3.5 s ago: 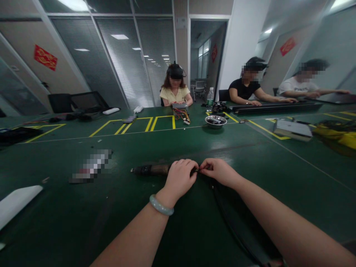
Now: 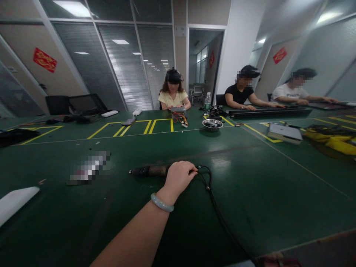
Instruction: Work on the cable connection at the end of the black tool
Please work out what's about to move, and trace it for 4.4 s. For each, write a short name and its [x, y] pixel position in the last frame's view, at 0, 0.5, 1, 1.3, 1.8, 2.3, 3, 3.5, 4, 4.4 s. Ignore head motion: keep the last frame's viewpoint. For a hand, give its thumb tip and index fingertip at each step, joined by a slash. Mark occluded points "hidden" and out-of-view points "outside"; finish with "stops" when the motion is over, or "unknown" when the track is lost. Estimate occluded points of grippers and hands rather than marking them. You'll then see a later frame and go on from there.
black power cable: [216, 205] [216, 205] [216, 205] [209, 200] stops
left hand: [184, 174]/[184, 173] [185, 174]/[184, 172] [184, 175]/[184, 173] [183, 174]/[184, 172] [184, 173]/[185, 172] [181, 173]/[182, 168] [180, 173]/[181, 170] stops

